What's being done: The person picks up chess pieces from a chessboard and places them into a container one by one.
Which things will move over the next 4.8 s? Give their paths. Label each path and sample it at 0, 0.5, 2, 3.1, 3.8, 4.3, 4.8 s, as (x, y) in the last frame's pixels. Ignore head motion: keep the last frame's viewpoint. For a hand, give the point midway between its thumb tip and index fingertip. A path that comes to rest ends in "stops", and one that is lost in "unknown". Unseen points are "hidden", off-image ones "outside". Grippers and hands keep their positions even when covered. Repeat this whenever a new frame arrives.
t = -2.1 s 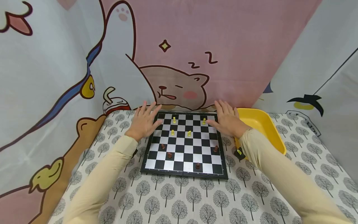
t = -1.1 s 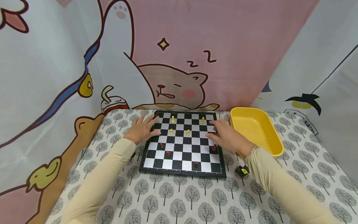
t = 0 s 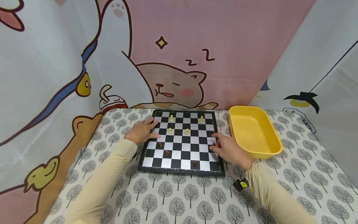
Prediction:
dark brown chess piece: (214, 145) (214, 144) (213, 133) (231, 113) (243, 109) (241, 118) hidden
right hand: (215, 141) (216, 145) (216, 137) (233, 118) (244, 114) stops

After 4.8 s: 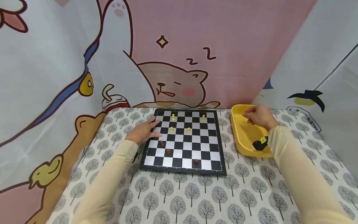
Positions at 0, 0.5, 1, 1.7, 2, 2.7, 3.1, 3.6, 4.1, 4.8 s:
right hand: (248, 115) (242, 114) (234, 118) (217, 132) (210, 139) (200, 158) (198, 164) (199, 163) (198, 164) (200, 159)

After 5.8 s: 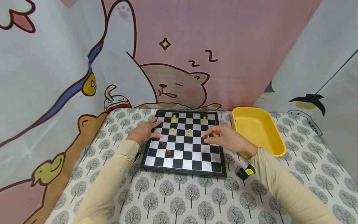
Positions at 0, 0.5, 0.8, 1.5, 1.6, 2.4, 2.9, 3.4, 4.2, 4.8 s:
dark brown chess piece: (206, 137) (213, 127) (219, 120) (236, 108) (238, 108) (248, 112) (239, 118) stops
right hand: (208, 140) (215, 130) (221, 123) (237, 110) (240, 110) (251, 115) (249, 115) (239, 117) (206, 128) (182, 139)

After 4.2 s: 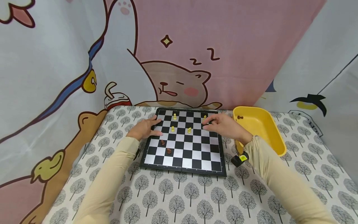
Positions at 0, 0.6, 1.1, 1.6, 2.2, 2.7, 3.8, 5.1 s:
dark brown chess piece: (169, 151) (169, 151) (169, 151) (169, 151) (168, 150) (169, 150) (180, 135) (211, 114)
right hand: (207, 127) (182, 138) (173, 147) (170, 151) (171, 152) (170, 152) (181, 137) (214, 115)

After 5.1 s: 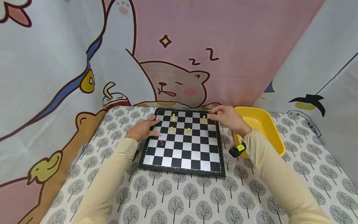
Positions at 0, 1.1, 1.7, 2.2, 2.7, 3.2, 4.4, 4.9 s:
dark brown chess piece: (210, 114) (241, 110) (237, 122) stops
right hand: (213, 115) (243, 112) (247, 114) (238, 116) (217, 119) (199, 123) (167, 140) (163, 145)

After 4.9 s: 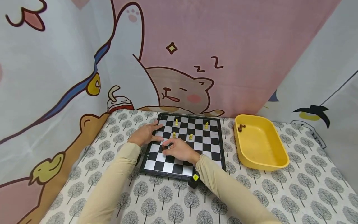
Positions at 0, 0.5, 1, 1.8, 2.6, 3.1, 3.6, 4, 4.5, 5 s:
dark brown chess piece: (164, 147) (164, 148) (165, 146) (182, 127) (211, 114) (235, 112) (250, 117) (251, 120) (244, 127) hidden
right hand: (165, 150) (165, 150) (166, 147) (184, 130) (213, 117) (237, 114) (252, 119) (255, 120) (250, 119) (234, 117)

